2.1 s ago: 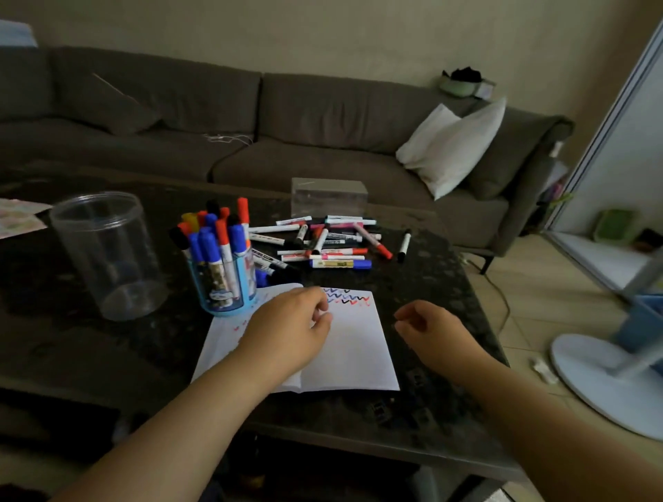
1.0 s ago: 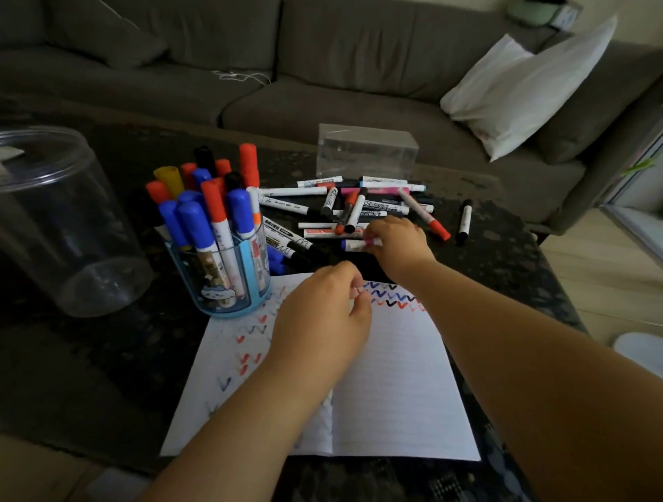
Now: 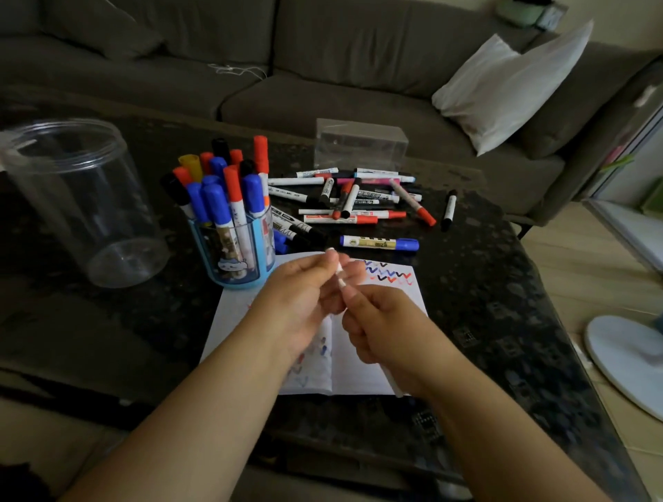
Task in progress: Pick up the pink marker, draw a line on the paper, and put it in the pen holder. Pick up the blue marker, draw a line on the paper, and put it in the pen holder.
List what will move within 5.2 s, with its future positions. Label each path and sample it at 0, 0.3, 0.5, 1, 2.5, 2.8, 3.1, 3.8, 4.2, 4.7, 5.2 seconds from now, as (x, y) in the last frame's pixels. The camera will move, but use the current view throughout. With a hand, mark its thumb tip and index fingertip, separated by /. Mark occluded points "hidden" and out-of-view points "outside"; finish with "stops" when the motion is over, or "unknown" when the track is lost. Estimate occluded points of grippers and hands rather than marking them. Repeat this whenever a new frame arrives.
slim white marker with pink tip: (363, 326) (385, 335) (379, 314) (387, 258) (408, 251) (400, 252) (392, 249) (248, 286) outside hidden hidden
left hand: (338, 252)/(354, 260) (323, 256)/(328, 258) (332, 281)/(328, 282) (325, 285)/(322, 286) (330, 269)/(336, 263) (339, 276)/(352, 274) (340, 275)/(354, 281) (106, 282)/(100, 298) unknown
right hand: (344, 285)/(332, 314) (366, 288)/(350, 291) (362, 277)/(351, 267) (352, 259)/(345, 267) (380, 251)/(370, 260) (374, 251)/(366, 263) (364, 249)/(358, 263) (219, 304)/(208, 307) outside outside (385, 306)/(377, 300)

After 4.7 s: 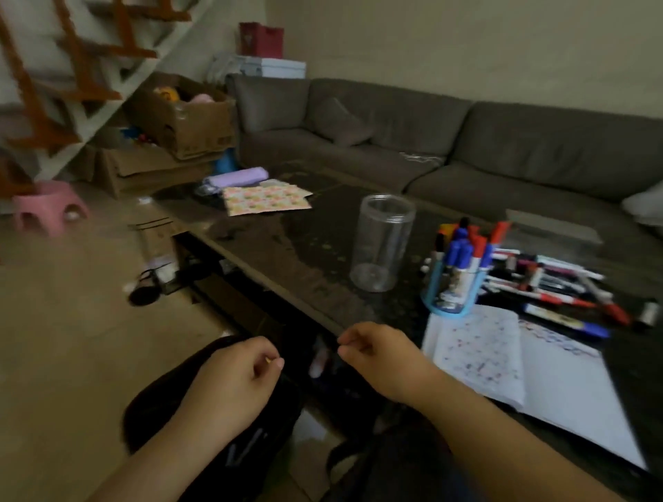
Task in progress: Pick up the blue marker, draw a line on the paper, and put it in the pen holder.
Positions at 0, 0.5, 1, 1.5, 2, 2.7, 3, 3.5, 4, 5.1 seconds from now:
blue marker with gold label: (566, 321) (566, 321) (568, 320) (618, 309) (581, 357) (564, 351) (554, 352) (591, 352) (591, 337) (566, 345)
blue marker cap: (596, 330) (596, 330) (596, 330) (644, 309) (570, 318) (551, 310) (508, 299) (520, 320) (516, 323) (508, 328)
left hand: (285, 354)/(286, 359) (562, 326)/(561, 329) (565, 324)/(564, 324) (555, 317)/(558, 320) (549, 314)/(565, 328) (554, 309)/(572, 322) (518, 298)/(531, 307) (530, 318)/(533, 320) (526, 324)/(524, 325) (519, 332)/(514, 333)
right hand: (338, 348)/(335, 343) (593, 361)/(582, 356) (591, 329)/(597, 309) (609, 309)/(624, 303) (578, 329)/(554, 343) (563, 315)/(544, 333) (539, 338)/(549, 365) (586, 333)/(570, 320) (564, 318)/(551, 317) (543, 337)/(542, 338)

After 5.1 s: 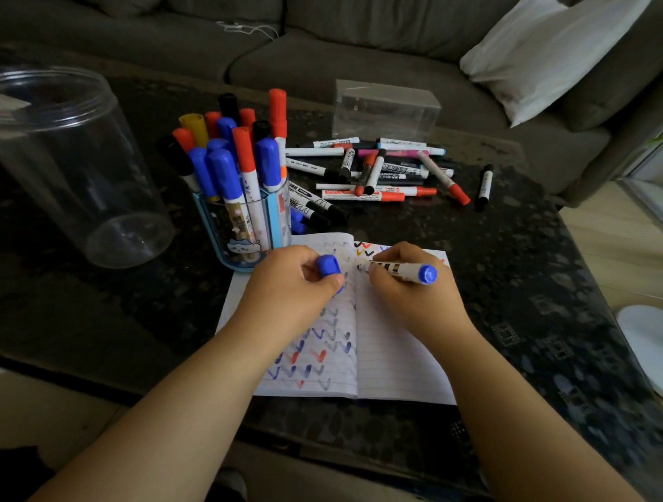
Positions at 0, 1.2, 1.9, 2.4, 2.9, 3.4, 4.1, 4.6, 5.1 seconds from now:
blue marker with gold label: (400, 270) (433, 256) (425, 252) (417, 252) (342, 270) (326, 262) (304, 239) (128, 195) (178, 296)
clear round plastic jar: (83, 169) (83, 169) (83, 169) (83, 169) (83, 169) (83, 169) (92, 173) (46, 204) (167, 238)
blue marker cap: (328, 268) (327, 261) (365, 269) (359, 274) (309, 257) (327, 243) (344, 212) (134, 157) hidden
left hand: (341, 273)/(335, 275) (333, 259)/(333, 249) (367, 261)/(379, 277) (373, 266)/(386, 289) (321, 251)/(304, 268) (154, 193)/(141, 178) (30, 138)/(5, 139) outside (86, 308)/(44, 295)
right hand: (374, 265)/(374, 267) (400, 244)/(399, 247) (407, 229)/(419, 260) (395, 232)/(421, 258) (338, 269)/(335, 227) (277, 276)/(279, 275) (249, 223)/(255, 219) outside (123, 259)/(135, 233)

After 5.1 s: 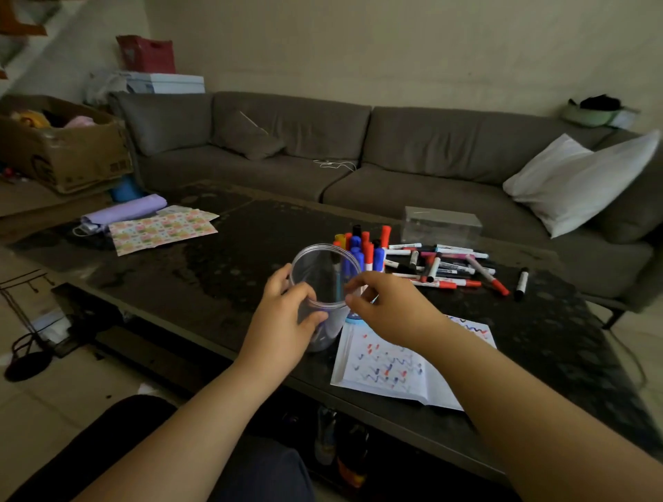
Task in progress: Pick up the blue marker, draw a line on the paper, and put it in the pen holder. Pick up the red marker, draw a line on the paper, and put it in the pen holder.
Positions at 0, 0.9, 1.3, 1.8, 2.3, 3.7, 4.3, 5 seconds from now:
blue marker with gold label: (321, 329) (345, 316) (344, 322) stops
red and white marker: (488, 276) (488, 276) (488, 276) (488, 272) (510, 276) (454, 344) (485, 357) (501, 379)
clear round plastic jar: (324, 295) (349, 304) (340, 302) stops
left hand: (324, 312)/(322, 303) (363, 308)/(351, 279) (452, 319)/(453, 304) (475, 288)/(474, 276) (483, 294)/(483, 284) (450, 327)/(462, 332) (465, 305)/(481, 314) (447, 345)/(444, 349)
right hand: (345, 294)/(342, 286) (401, 299)/(393, 260) (482, 327)/(474, 319) (503, 283)/(511, 274) (516, 277)/(516, 277) (452, 335)/(446, 345) (472, 315)/(461, 328) (495, 350)/(484, 338)

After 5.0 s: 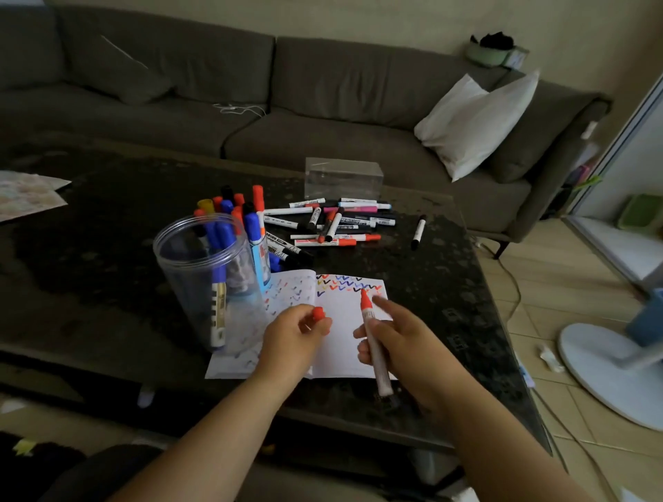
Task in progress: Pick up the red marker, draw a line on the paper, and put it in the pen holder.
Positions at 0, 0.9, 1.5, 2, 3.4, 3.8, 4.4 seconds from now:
red and white marker: (375, 344) (361, 285) (358, 286) (374, 282) (445, 330) (415, 327) outside
left hand: (329, 314)/(326, 318) (325, 321)/(319, 313) (325, 321)/(318, 314) (326, 314)/(320, 301) (371, 343)/(384, 358) (357, 344)/(363, 363) outside
right hand: (369, 316)/(360, 303) (339, 278)/(348, 289) (340, 284)/(347, 292) (350, 271)/(354, 285) (411, 301)/(420, 337) (379, 300)/(394, 337) outside

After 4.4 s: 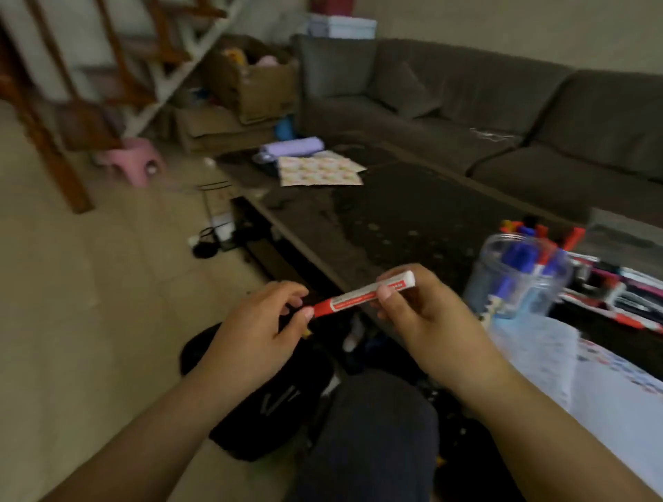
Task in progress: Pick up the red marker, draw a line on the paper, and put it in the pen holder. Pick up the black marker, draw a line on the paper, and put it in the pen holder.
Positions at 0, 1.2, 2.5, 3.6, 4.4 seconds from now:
black and white marker: (610, 293) (610, 293) (651, 309) outside outside
left hand: (312, 306)/(310, 291) (580, 353)/(581, 337) (622, 343)/(630, 342) outside (639, 381)/(646, 394)
right hand: (377, 287)/(375, 290) (649, 366)/(646, 358) (642, 313)/(633, 328) outside outside

